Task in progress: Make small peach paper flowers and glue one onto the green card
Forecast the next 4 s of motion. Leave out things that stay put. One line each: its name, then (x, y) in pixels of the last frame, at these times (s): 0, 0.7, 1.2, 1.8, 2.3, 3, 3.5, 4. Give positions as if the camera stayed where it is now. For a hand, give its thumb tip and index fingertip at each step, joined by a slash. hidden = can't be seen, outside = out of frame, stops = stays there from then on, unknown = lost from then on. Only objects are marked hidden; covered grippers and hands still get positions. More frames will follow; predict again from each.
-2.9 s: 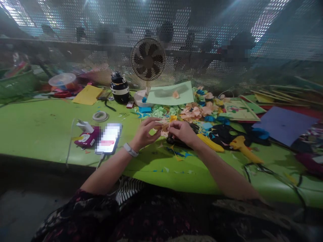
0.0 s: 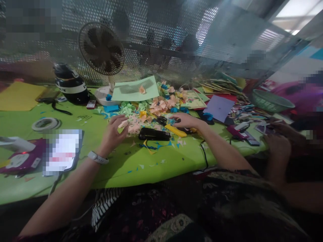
yellow utility knife: (174, 130) (179, 118) (123, 116) (89, 123) stops
small peach paper flower piece: (124, 124) (116, 117) (117, 119) (121, 119) (122, 122) (124, 123) (126, 123) (129, 121)
left hand: (129, 126)/(129, 120) (120, 119)/(120, 111) (121, 121)/(122, 111) (125, 124)/(126, 114) (127, 125)/(128, 115) (128, 126)/(131, 117) (129, 126)/(132, 119) (130, 127)/(133, 122)
right hand: (173, 125)/(169, 119) (182, 122)/(181, 120) (122, 121)/(121, 118) (130, 116)/(126, 112) (186, 128)/(185, 127) (183, 131)/(184, 131) (178, 128)/(175, 127) (177, 122)/(175, 122)

